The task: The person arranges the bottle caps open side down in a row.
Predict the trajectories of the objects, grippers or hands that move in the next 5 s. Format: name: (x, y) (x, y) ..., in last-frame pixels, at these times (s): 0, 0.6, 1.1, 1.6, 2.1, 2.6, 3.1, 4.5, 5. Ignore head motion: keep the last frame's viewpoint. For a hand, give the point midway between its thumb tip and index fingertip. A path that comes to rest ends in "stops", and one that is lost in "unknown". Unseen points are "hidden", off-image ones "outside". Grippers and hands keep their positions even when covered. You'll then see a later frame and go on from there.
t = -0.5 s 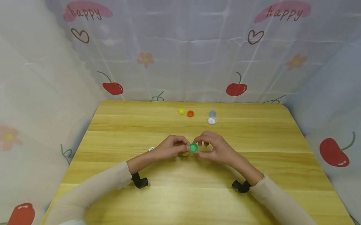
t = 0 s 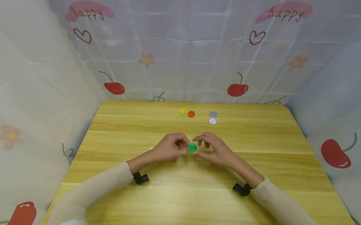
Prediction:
white bottle cap: (213, 121) (213, 121) (213, 121) (213, 121) (213, 121) (213, 121) (213, 121) (213, 122) (207, 130)
left hand: (190, 150) (192, 149) (194, 149) (195, 150) (196, 153) (196, 153) (201, 144) (212, 123) (206, 131)
right hand: (196, 148) (198, 148) (197, 148) (199, 150) (199, 154) (199, 153) (208, 144) (217, 124) (210, 131)

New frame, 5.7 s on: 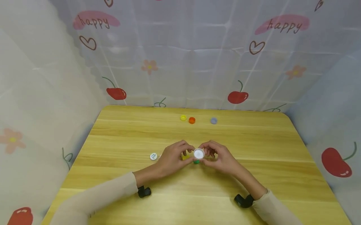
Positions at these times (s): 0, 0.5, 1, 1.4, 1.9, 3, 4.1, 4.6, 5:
white bottle cap: (199, 154) (201, 151) (200, 151) (197, 152) (196, 147) (201, 147) (208, 157) stops
left hand: (197, 155) (198, 155) (196, 153) (193, 153) (192, 149) (199, 150) (207, 159) (207, 160) (207, 150)
right hand: (201, 155) (203, 154) (203, 154) (199, 154) (203, 149) (204, 149) (209, 160) (209, 161) (213, 152)

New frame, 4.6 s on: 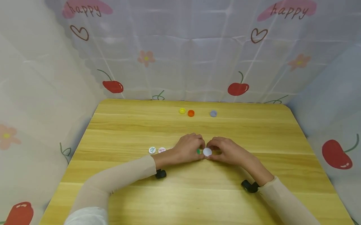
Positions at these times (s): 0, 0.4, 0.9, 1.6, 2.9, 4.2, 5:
lavender bottle cap: (213, 114) (213, 114) (213, 114) (215, 115) (202, 142) (201, 146) (204, 143)
left hand: (206, 154) (206, 144) (211, 117) (214, 117) (202, 143) (200, 146) (203, 146)
right hand: (208, 155) (212, 146) (217, 120) (217, 116) (205, 144) stops

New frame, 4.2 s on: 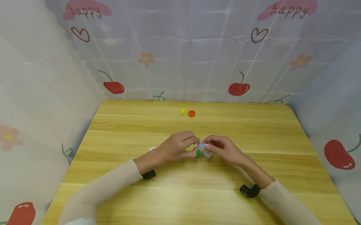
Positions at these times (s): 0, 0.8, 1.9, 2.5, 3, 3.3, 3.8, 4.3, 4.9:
lavender bottle cap: (201, 146) (204, 144) (220, 152) stops
left hand: (200, 147) (203, 146) (220, 153) (218, 149) (189, 120) (189, 117) (191, 114) (193, 116) (193, 120)
right hand: (206, 146) (208, 146) (223, 154) (222, 153) (208, 134) (200, 122) (195, 116) (195, 116) (196, 120)

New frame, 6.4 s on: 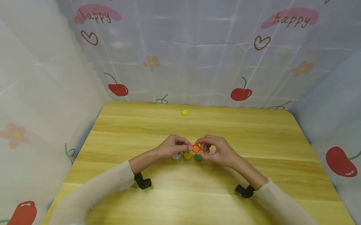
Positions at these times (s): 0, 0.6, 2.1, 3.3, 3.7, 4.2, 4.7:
orange bottle cap: (196, 149) (194, 147) (209, 148) (237, 157) stops
left hand: (193, 149) (192, 149) (208, 150) (235, 158) (226, 154) (185, 121) (182, 114)
right hand: (198, 150) (198, 148) (211, 150) (238, 159) (236, 155) (206, 136) (191, 117)

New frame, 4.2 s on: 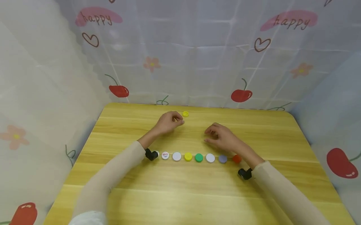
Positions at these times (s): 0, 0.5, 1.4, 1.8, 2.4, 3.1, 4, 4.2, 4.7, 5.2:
yellow bottle cap: (186, 114) (186, 114) (184, 113) (186, 115) (193, 139) (194, 148) (198, 145) (199, 147) stops
left hand: (186, 122) (182, 115) (185, 114) (187, 117) (193, 141) (191, 147) (195, 146) (197, 146) stops
right hand: (206, 137) (192, 119) (187, 115) (189, 117) (196, 141) (197, 150) (201, 144) (202, 146) (201, 150) (203, 150)

